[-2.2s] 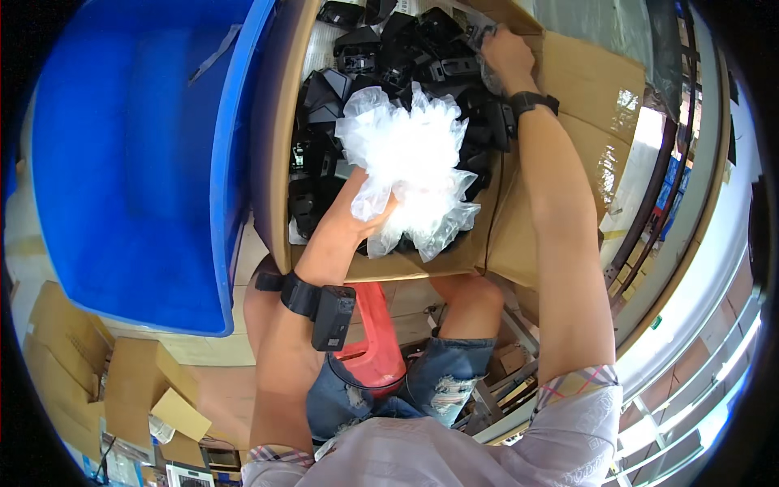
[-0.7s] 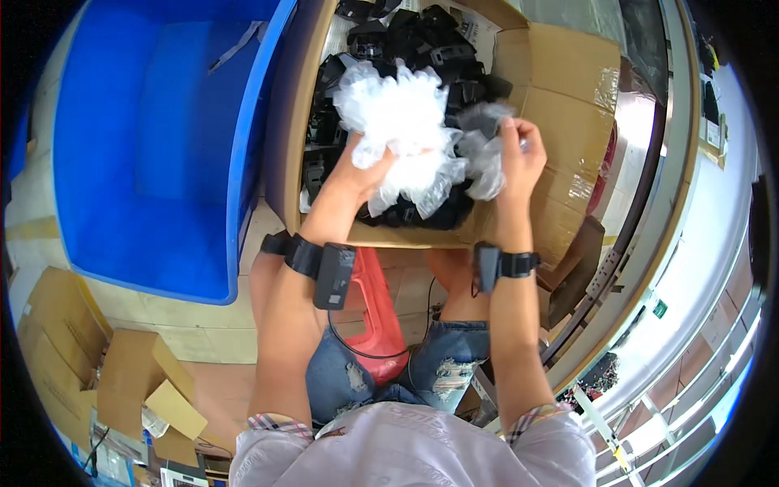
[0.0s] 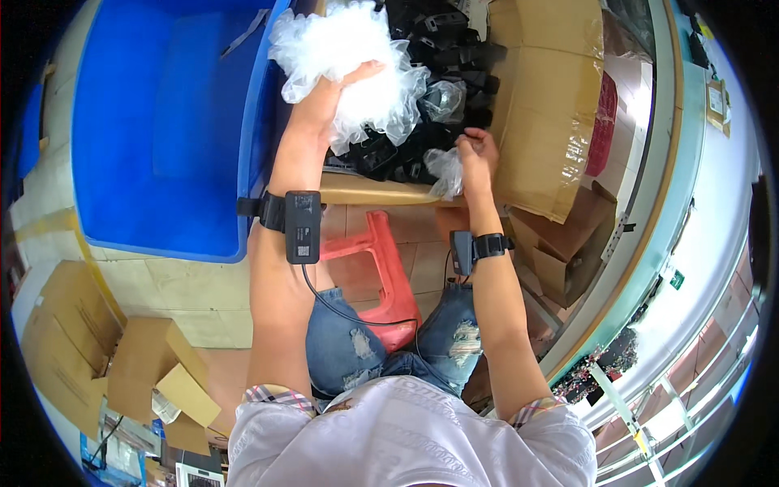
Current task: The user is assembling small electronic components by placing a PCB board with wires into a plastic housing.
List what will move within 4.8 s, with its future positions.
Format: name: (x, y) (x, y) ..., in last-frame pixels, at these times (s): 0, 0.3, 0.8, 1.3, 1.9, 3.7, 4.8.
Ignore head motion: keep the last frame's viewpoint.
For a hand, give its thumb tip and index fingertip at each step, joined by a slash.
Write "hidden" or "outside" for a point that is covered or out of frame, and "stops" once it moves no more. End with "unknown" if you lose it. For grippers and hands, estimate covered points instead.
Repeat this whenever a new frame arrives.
bunch of crumpled clear plastic bags: (347, 67) (362, 64) (357, 66) (379, 95) (359, 279) (431, 352) (395, 376)
small clear plastic bag: (444, 172) (453, 134) (435, 146) (477, 174) (520, 264) (439, 369) hidden
clear plastic bag: (446, 100) (444, 100) (433, 96) (472, 125) (518, 199) (530, 326) (549, 337)
left hand: (375, 54)/(374, 41) (388, 57)/(392, 50) (376, 56)/(378, 44) (380, 97)/(402, 96) (376, 296)/(376, 229) (444, 372)/(458, 326) (410, 385)/(429, 350)
right hand: (460, 135)/(464, 131) (461, 103)/(459, 99) (440, 110)/(436, 118) (486, 131)/(492, 139) (567, 224)/(553, 221) (508, 348)/(516, 352) (584, 338)/(583, 336)

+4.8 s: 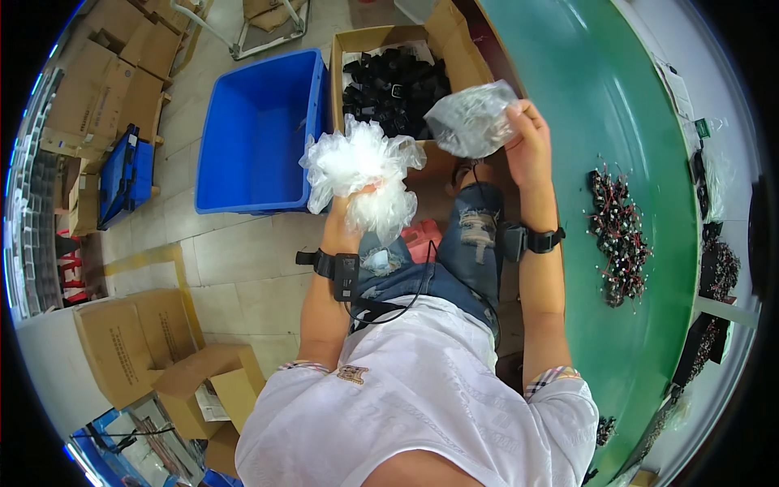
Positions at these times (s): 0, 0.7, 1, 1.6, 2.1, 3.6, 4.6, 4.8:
bunch of crumpled clear plastic bags: (363, 173) (397, 136) (431, 197) (402, 206) (305, 188) (359, 163) (407, 170) (418, 156)
clear plastic bag: (471, 119) (491, 48) (479, 128) (464, 161) (337, 144) (383, 117) (416, 138) (424, 143)
left hand: (378, 185)/(385, 155) (406, 177)/(417, 134) (447, 205)/(469, 152) (419, 200)/(416, 167) (321, 191)/(317, 182) (349, 159)/(362, 148) (417, 177)/(413, 156) (426, 184)/(418, 164)
right hand: (512, 110)/(511, 111) (519, 17)/(522, 27) (501, 96)/(501, 102) (506, 137)/(510, 141) (438, 190)/(436, 191) (396, 160)/(400, 149) (411, 193)/(415, 151) (405, 183)/(402, 168)

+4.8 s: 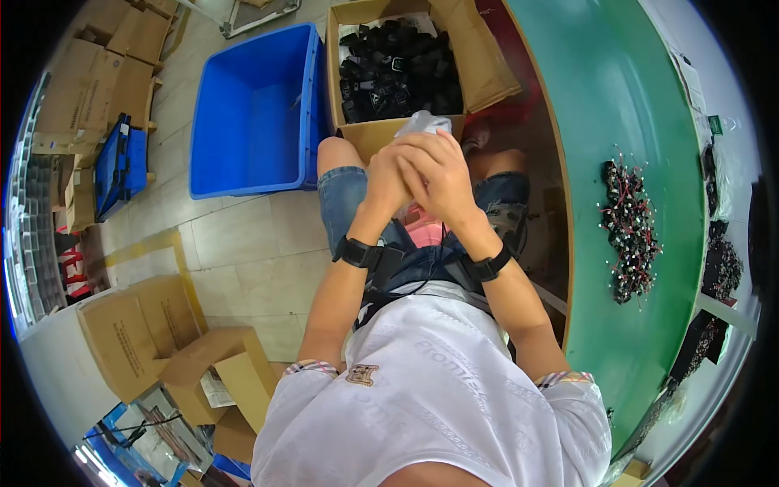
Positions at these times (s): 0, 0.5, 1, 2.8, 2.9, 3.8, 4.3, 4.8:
bunch of crumpled clear plastic bags: (420, 136) (411, 175) (400, 155) (435, 155) (435, 157) (455, 172) (446, 184) (389, 187)
clear plastic bag: (426, 123) (422, 123) (423, 119) (433, 91) (433, 90) (477, 89) (450, 117) (467, 111)
left hand: (428, 166)/(420, 144) (402, 142)/(423, 136) (389, 152)/(413, 136) (416, 142)/(438, 127) (413, 141)/(436, 125) (479, 188)/(463, 143) (464, 167)/(456, 158) (400, 169)/(393, 143)
right hand: (406, 167)/(402, 151) (393, 201)/(409, 158) (418, 158)/(425, 152) (441, 152)/(454, 155) (443, 150)/(454, 151) (478, 167)/(485, 149) (491, 168)/(491, 134) (489, 125)/(490, 122)

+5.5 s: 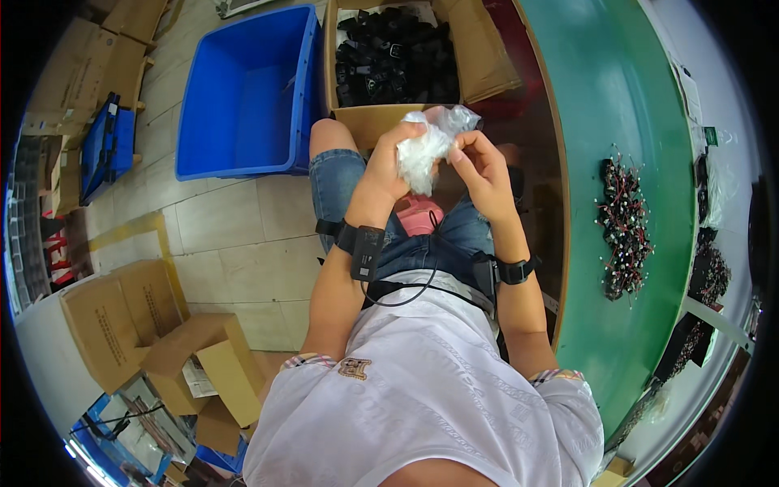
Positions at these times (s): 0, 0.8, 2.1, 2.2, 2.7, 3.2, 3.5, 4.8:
bunch of crumpled clear plastic bags: (420, 155) (412, 130) (430, 111) (430, 115) (432, 116) (445, 120) (443, 129) (405, 123)
clear plastic bag: (453, 122) (430, 122) (430, 113) (433, 114) (436, 117) (447, 120) (443, 129) (406, 122)
left hand: (415, 126)/(440, 116) (417, 128)/(419, 107) (417, 110)/(420, 97) (415, 112)/(423, 99) (420, 121)/(415, 98) (437, 142)/(439, 118) (412, 132)/(408, 117) (377, 132)/(370, 135)
right hand: (451, 157)/(453, 150) (429, 172)/(433, 159) (426, 158)/(434, 137) (432, 155)/(445, 140) (432, 146)/(443, 147) (437, 136)/(453, 143) (450, 143)/(467, 152) (413, 150)/(415, 139)

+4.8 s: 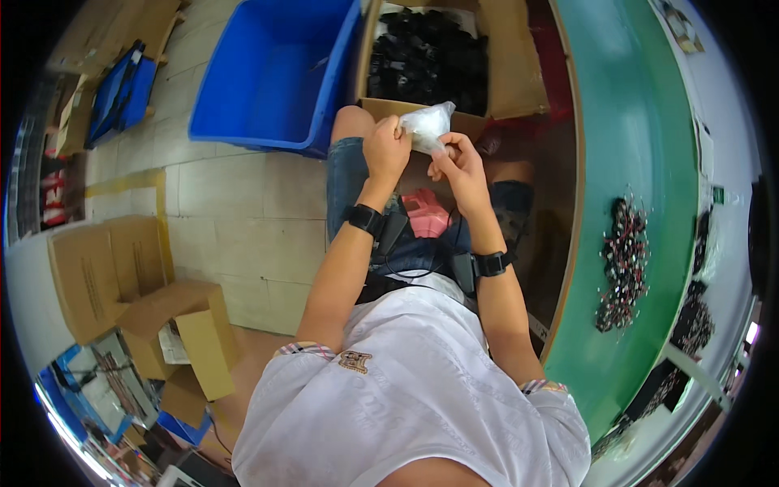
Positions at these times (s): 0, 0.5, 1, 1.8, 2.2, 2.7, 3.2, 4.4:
bunch of crumpled clear plastic bags: (425, 125) (281, 41) stops
clear plastic bag: (426, 125) (281, 41) stops
open cardboard box of black plastic housings: (428, 58) (428, 58) (417, 69) (422, 61) (418, 53) (427, 52) (412, 57) (301, 159)
large blue plastic bin: (278, 75) (272, 75) (238, 61) stops
left hand: (405, 128)/(397, 129) (340, 108)/(341, 98) (297, 474)/(314, 473) (373, 217)/(387, 205) (309, 165)/(312, 153) (258, 204)/(262, 199) (246, 229)/(248, 228) (153, 211)/(159, 213)
right hand: (439, 153)/(443, 143) (476, 160)/(470, 157) (413, 129)/(411, 131) (408, 145)/(410, 146) (366, 113)/(383, 118) (388, 117)/(400, 123) (369, 111)/(380, 120) (247, 227)/(245, 230)

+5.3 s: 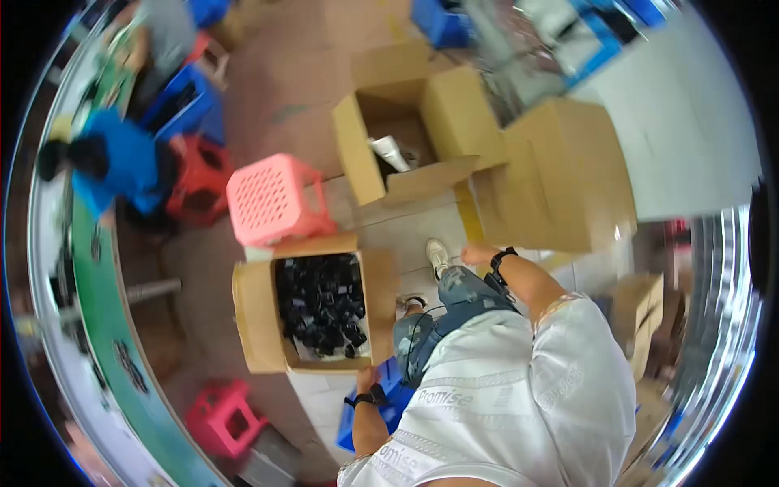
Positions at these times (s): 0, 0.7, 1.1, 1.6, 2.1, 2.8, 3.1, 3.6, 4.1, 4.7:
large taped cardboard box: (560, 177) (549, 189) (531, 202) (534, 197) (526, 203) (525, 208) (532, 200) (543, 213) (526, 197) (526, 218)
left hand: (377, 367)/(378, 371) (447, 147)/(441, 148) (551, 106)/(530, 99) (570, 148)/(576, 144) (564, 141)/(571, 126) (563, 128)/(565, 105) (531, 116)/(529, 103) (533, 131)/(524, 140) (477, 163)/(471, 172) (477, 178)/(465, 192)
right hand: (461, 263)/(463, 264) (583, 224)/(597, 219) (598, 255)/(591, 263) (584, 218)/(597, 209) (590, 196)/(590, 206) (583, 188)/(585, 205) (621, 215)/(630, 211) (619, 218)/(616, 228) (610, 185)/(613, 191) (614, 209)/(615, 211)

